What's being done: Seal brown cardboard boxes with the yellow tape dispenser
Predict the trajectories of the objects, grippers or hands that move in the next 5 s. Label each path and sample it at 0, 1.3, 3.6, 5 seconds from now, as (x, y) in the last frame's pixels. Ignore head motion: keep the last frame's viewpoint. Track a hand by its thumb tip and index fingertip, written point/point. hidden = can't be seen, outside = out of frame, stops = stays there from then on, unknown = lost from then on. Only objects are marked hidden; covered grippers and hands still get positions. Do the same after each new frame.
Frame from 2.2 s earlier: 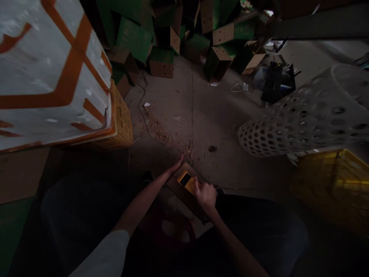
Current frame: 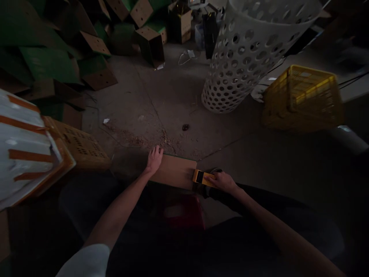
yellow tape dispenser: (205, 178) hidden (236, 124) (208, 121)
left hand: (160, 154)/(162, 151) (184, 158)/(183, 161) unknown

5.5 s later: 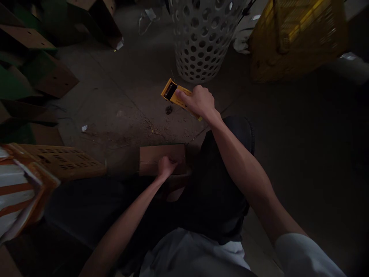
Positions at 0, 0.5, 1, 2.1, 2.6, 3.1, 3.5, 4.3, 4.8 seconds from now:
left hand: (180, 162)/(175, 164) (178, 160)/(174, 163) (175, 160)/(170, 162) (174, 158)/(169, 161) (175, 158)/(170, 162) (176, 157)/(170, 163) (177, 157)/(171, 163) (173, 156)/(171, 163) (187, 169)/(172, 157)
right hand: (181, 87)/(190, 95) (178, 89)/(189, 96) (177, 89)/(190, 95) (173, 93)/(186, 95) stops

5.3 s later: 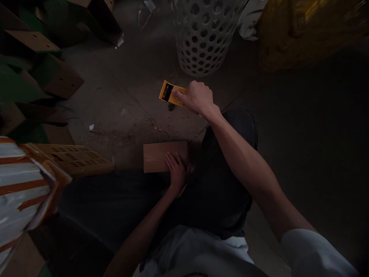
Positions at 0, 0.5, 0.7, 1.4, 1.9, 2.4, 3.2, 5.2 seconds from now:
yellow tape dispenser: (174, 94) (173, 96) (174, 97) (175, 96) (174, 97) (173, 99) stops
left hand: (188, 164)/(176, 153) (188, 165)/(183, 153) (188, 165)/(184, 153) (191, 164)/(191, 152) (185, 169)/(180, 154) (166, 157)/(142, 150) (161, 154)/(143, 150) (149, 150)/(150, 150)
right hand: (175, 88)/(187, 89) (172, 90)/(186, 90) (173, 90)/(186, 89) (173, 93)/(188, 91) (174, 91)/(187, 93) (171, 94)/(186, 94) (167, 95)/(184, 94) (170, 97)/(185, 97)

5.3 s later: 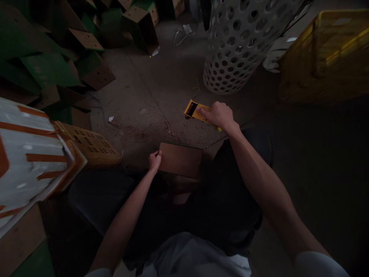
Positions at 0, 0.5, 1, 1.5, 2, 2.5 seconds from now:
yellow tape dispenser: (198, 112) (200, 111) (199, 110) (204, 115) stops
left hand: (161, 151)/(161, 151) (164, 157)/(163, 156) (169, 155)/(168, 155) (172, 156)/(171, 158) (171, 155)/(167, 158) (173, 156)/(170, 158)
right hand: (199, 108)/(211, 111) (201, 108)/(212, 110) (200, 107)/(212, 111) (205, 111)/(217, 116) (205, 114)/(216, 117) (208, 114)/(218, 117)

